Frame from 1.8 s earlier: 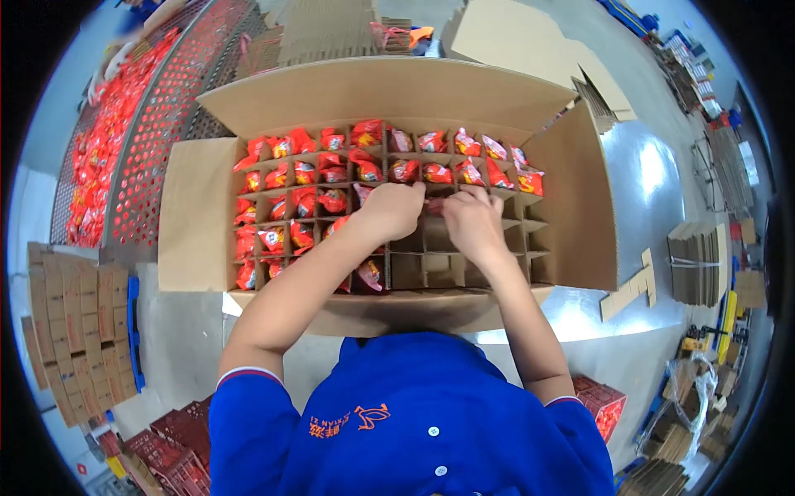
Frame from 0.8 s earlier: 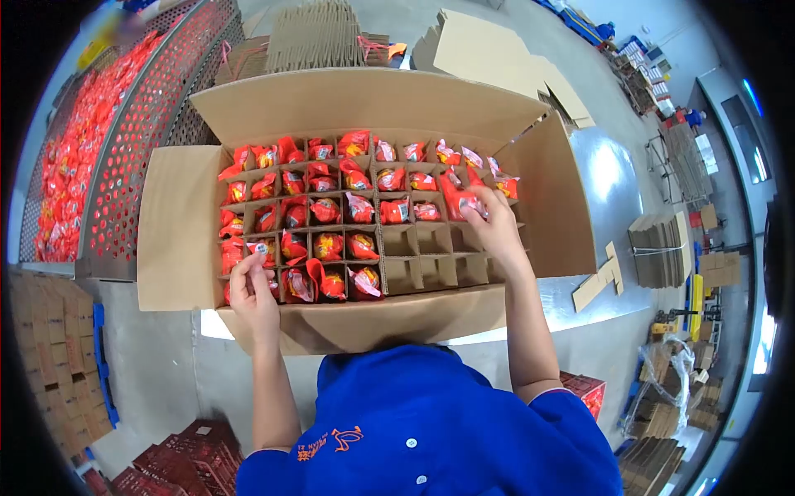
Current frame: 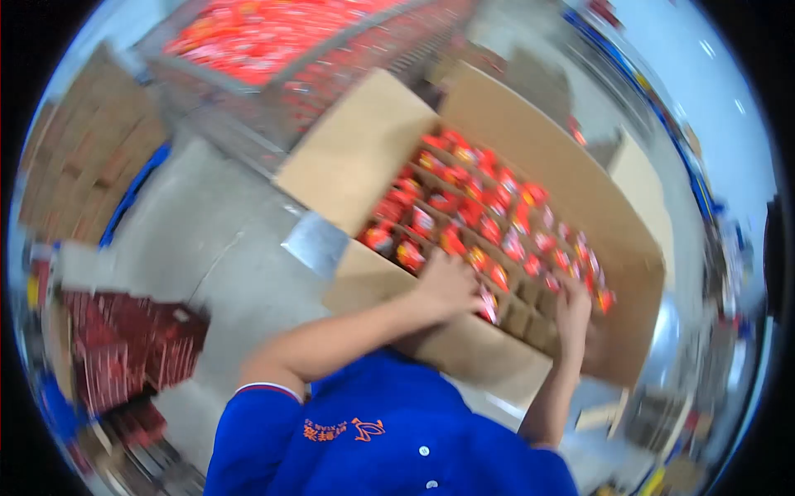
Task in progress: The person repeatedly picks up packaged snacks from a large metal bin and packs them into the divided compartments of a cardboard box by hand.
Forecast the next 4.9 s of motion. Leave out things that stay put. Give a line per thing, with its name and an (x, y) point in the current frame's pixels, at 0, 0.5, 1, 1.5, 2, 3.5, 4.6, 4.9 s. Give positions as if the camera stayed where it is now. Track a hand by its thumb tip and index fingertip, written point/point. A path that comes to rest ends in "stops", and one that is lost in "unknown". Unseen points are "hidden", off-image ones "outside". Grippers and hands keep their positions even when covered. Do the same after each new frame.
handful of red snack packets: hidden hidden hidden hidden (192, 31) (230, 4) outside outside
handful of red and yellow snack packets: hidden hidden hidden hidden (196, 29) (232, 17) (296, 6) (313, 1)
left hand: (475, 304)/(465, 288) (315, 249)/(322, 228) (135, 102)/(136, 91) (168, 43)/(173, 30) (181, 47)/(194, 17) outside/(244, 7) outside outside
right hand: (565, 285)/(558, 274) (439, 192)/(435, 168) (231, 46)/(226, 23) (192, 37)/(200, 12) (185, 41)/(206, 12) (213, 27)/(247, 11) (285, 9)/outside (297, 8)/outside

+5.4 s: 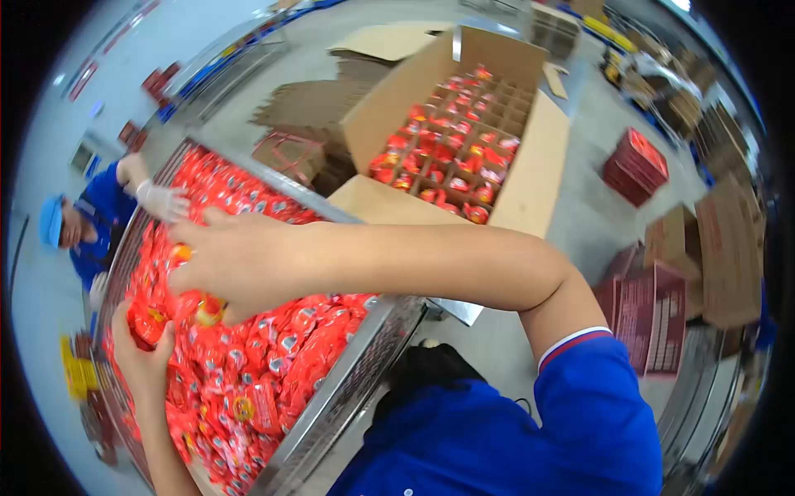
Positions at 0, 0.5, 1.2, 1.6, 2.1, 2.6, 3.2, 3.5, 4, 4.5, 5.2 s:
handful of red snack packets: (147, 322) (442, 90) (478, 101) (469, 107) (504, 91) (506, 104) (516, 89) (500, 80) (505, 86) (505, 91) (504, 94)
handful of red and yellow snack packets: (199, 298) (485, 106) (497, 115) (494, 116) (514, 97) (503, 90) (491, 67) (486, 78) (492, 80) stops
left hand: (160, 325)/(127, 298) (450, 124)/(424, 69) (495, 106)/(469, 99) (483, 108)/(454, 105) (504, 86)/(488, 87) (509, 102)/(496, 102) (521, 84)/(500, 85) (508, 81)/(492, 77) (511, 91)/(500, 83) (505, 93)/(494, 90) (498, 80)/(490, 78)
right hand: (234, 314)/(192, 285) (487, 132)/(482, 84) (504, 129)/(492, 104) (507, 127)/(486, 94) (519, 104)/(503, 84) (509, 96)/(494, 81) (494, 70)/(485, 57) (492, 82)/(486, 73) (497, 81)/(495, 80) (516, 97)/(502, 83) (504, 90)/(501, 89)

